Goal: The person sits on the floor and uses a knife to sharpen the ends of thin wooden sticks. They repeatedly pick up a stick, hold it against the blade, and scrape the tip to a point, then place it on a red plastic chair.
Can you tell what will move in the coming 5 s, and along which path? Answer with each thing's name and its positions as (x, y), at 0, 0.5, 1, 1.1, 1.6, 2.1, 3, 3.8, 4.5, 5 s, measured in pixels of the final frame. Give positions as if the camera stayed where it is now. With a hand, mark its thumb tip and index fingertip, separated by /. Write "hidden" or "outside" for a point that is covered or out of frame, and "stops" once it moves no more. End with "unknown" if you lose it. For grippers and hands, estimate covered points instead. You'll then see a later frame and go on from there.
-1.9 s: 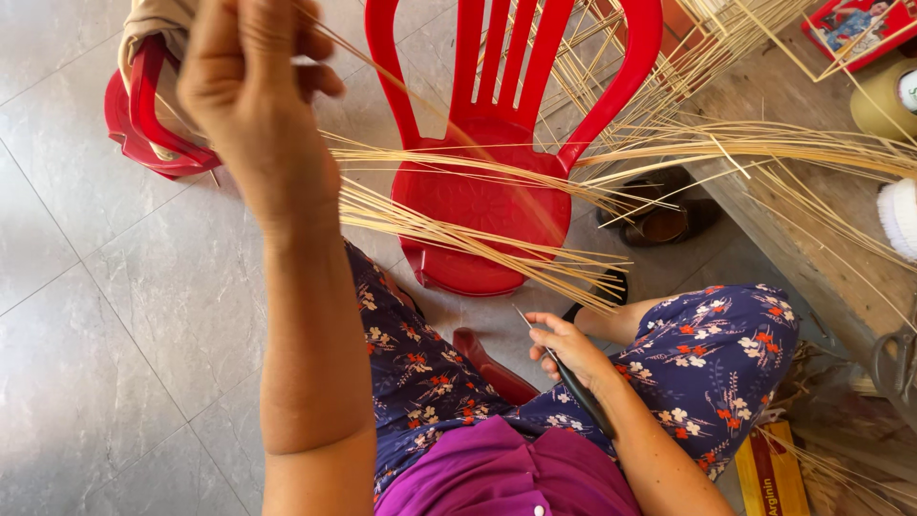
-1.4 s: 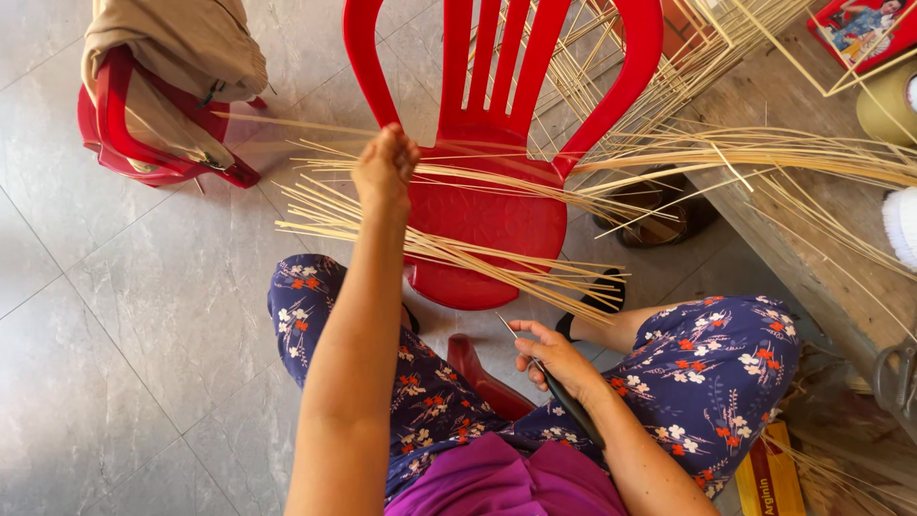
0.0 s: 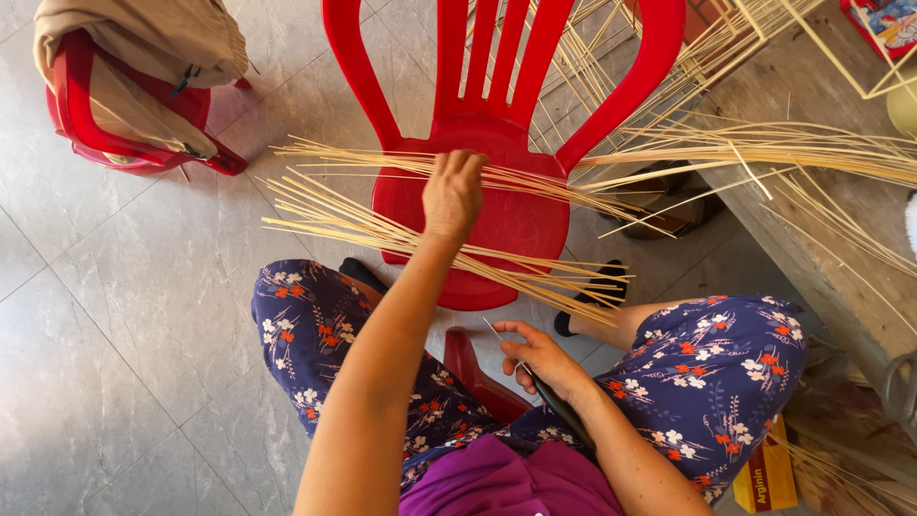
black-handled knife: (542, 387) (548, 388) (551, 386) (551, 386) (547, 377) (544, 366) (568, 396) (662, 449) (688, 510) (688, 510)
thin bamboo stick: hidden hidden hidden (454, 242) (478, 227) (585, 210) (562, 169) (626, 383) (652, 411) (648, 412)
left hand: (476, 167)/(484, 156) (504, 192)/(513, 172) (477, 237)/(476, 240) (478, 237)/(477, 238) (494, 223)/(490, 221) (555, 229)/(564, 217) (589, 268)/(595, 210) (619, 393)/(648, 354) (632, 427)/(667, 393) (627, 421)/(665, 394)
right hand: (505, 347)/(494, 329) (509, 343)/(498, 326) (514, 338)/(503, 322) (514, 338)/(503, 321) (514, 329)/(503, 312) (513, 317)/(501, 303) (527, 340)/(521, 348) (690, 447)/(660, 344) outside/(678, 383) (721, 510)/(679, 385)

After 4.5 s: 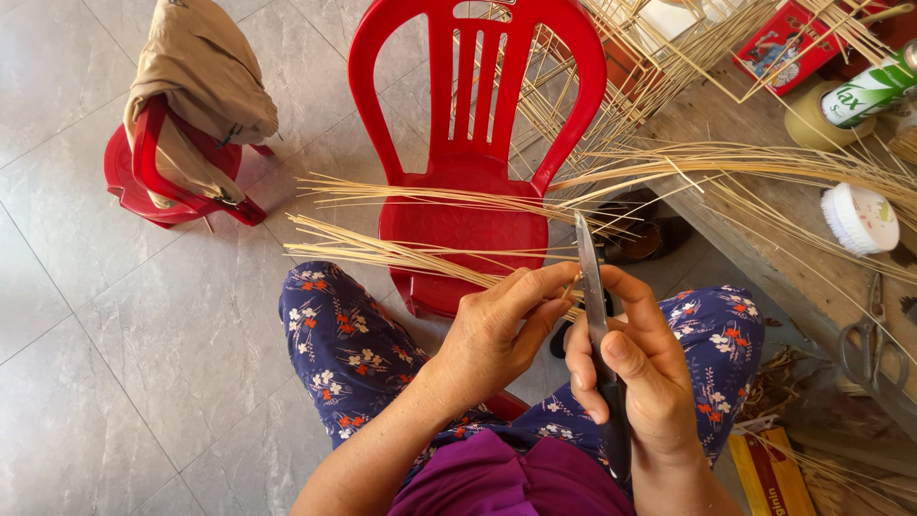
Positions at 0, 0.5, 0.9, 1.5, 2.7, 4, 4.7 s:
black-handled knife: (603, 348) (602, 347) (601, 347) (598, 353) (542, 385) (541, 391) (531, 385)
thin bamboo stick: (572, 284) (570, 288) (570, 286) (554, 292) (476, 218) (379, 133) (429, 200)
left hand: (563, 305)/(576, 262) (561, 305)/(575, 264) (556, 301)/(567, 270) (552, 309)/(566, 297) (478, 172)/(489, 154) (346, 113)/(357, 103) (427, 187)/(419, 189)
right hand: (617, 334)/(590, 269) (616, 327)/(590, 268) (611, 325)/(584, 269) (602, 324)/(573, 281) (511, 345)/(496, 331) (507, 354)/(496, 346) (499, 351)/(488, 345)

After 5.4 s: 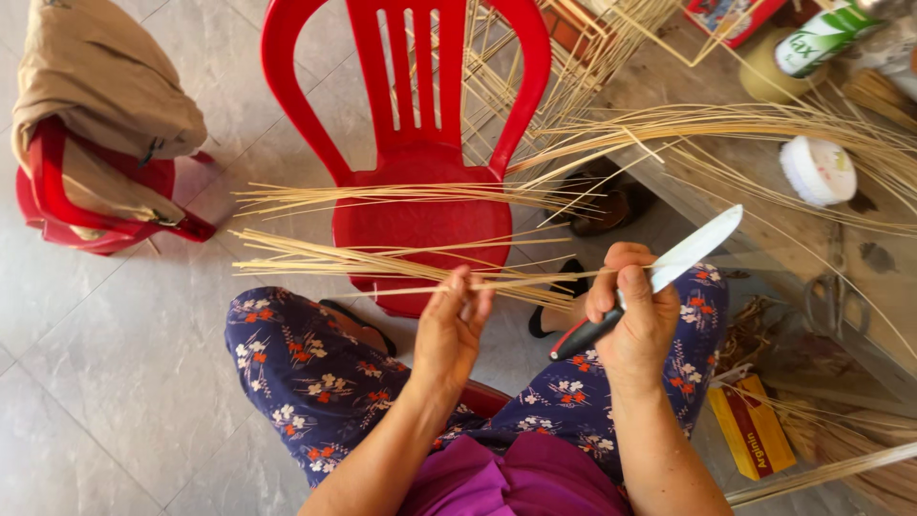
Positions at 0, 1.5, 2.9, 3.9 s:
black-handled knife: (648, 281) (557, 349) hidden (571, 373)
thin bamboo stick: (494, 285) (332, 200) (628, 385) (540, 316)
left hand: (455, 278)/(467, 271) (363, 225)/(367, 204) (731, 415)/(727, 390) (538, 327)/(533, 302)
right hand: (634, 270)/(617, 265) (524, 355)/(520, 355) (836, 394)/(812, 393) (588, 365)/(564, 294)

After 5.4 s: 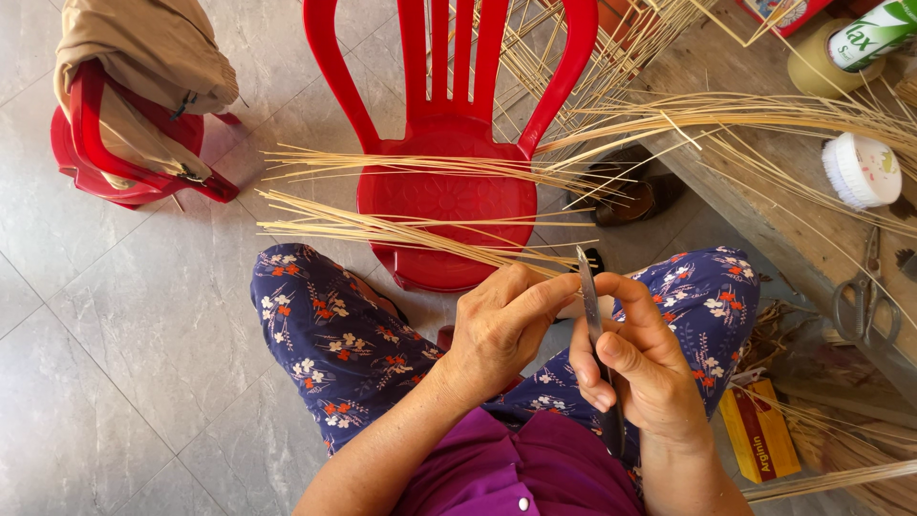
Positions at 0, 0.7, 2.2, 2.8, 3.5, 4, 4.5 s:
black-handled knife: (600, 353) (593, 351) (544, 358) (538, 361) (532, 371) (524, 368) (527, 365)
thin bamboo stick: (573, 297) (565, 292) (527, 254) (519, 195) (332, 85) (401, 157) (409, 169)
left hand: (557, 304)/(576, 275) (560, 293)/(565, 273) (514, 237)/(489, 158) (535, 204)/(547, 197) (295, 73)/(305, 64) (389, 150)/(393, 155) (416, 173)/(410, 176)
right hand: (614, 336)/(588, 283) (604, 324)/(577, 276) (516, 318)/(501, 294) (505, 324)/(490, 304) (496, 331)/(484, 319) (487, 329)/(476, 316) (492, 325)/(480, 313)

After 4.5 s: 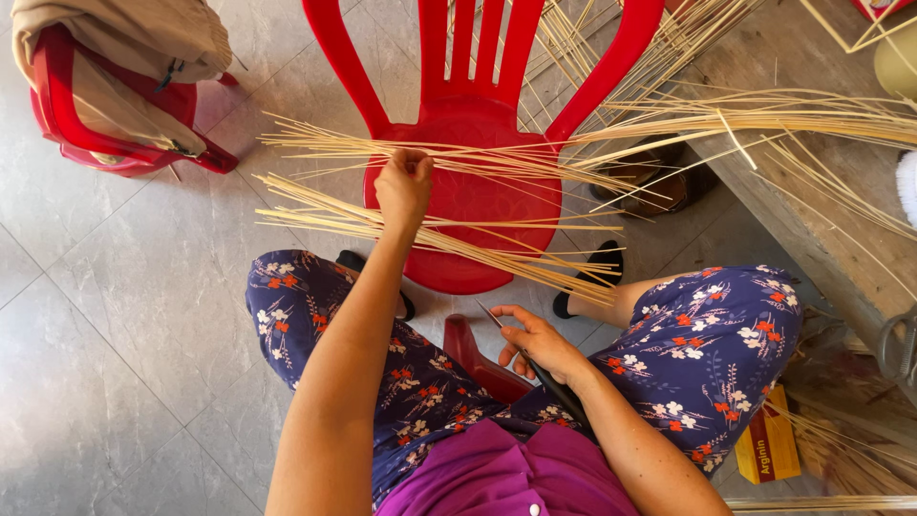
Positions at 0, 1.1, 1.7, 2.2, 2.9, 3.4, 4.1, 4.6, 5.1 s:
black-handled knife: (540, 373) (550, 366) (545, 355) (543, 340) (546, 339) (546, 337) (534, 332) (547, 352) (540, 327)
thin bamboo stick: hidden hidden hidden hidden hidden (446, 228) (586, 193) (688, 283) (614, 223)
left hand: (431, 156)/(423, 158) (471, 220)/(476, 218) (471, 218)/(476, 215) (476, 209)/(484, 203) (504, 205)/(498, 203) (508, 212)/(501, 213) (566, 198)/(579, 189) (706, 325)/(752, 322) (622, 234)/(643, 219)
right hand: (505, 329)/(492, 312) (519, 320)/(509, 308) (520, 308)/(508, 296) (527, 292)/(512, 284) (529, 290)/(515, 281) (531, 290)/(517, 283) (509, 285)/(499, 278) (514, 286)/(506, 273) (512, 283)/(503, 269)

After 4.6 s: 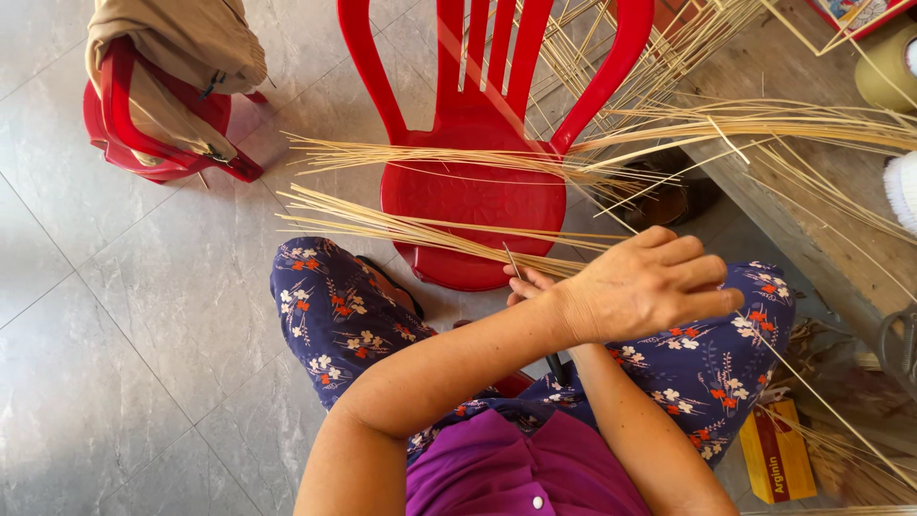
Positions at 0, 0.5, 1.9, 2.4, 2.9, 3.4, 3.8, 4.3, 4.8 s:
black-handled knife: (549, 351) (542, 327) (541, 328) (540, 325) (536, 319) (535, 319) (533, 314) (536, 322) (573, 349)
thin bamboo stick: (673, 261) (608, 217) (543, 181) (533, 147) hidden hidden hidden hidden hidden
thin bamboo stick: hidden hidden hidden hidden hidden (465, 233) (472, 218) (543, 223) (689, 237)
left hand: (691, 300)/(733, 293) (616, 228)/(635, 214) (586, 197)/(600, 176) (586, 192)/(595, 184) (516, 160)/(528, 150) (488, 228)/(486, 224) (496, 216)/(492, 214) (543, 231)/(555, 220) (681, 246)/(690, 226)
right hand: (516, 287)/(509, 275) (514, 284)/(506, 271) (511, 282)/(509, 282) (512, 278)/(507, 271) (511, 280)/(505, 272) (511, 277)/(504, 267) (511, 277)/(504, 266) (512, 280)/(507, 280) (576, 259)/(568, 245)

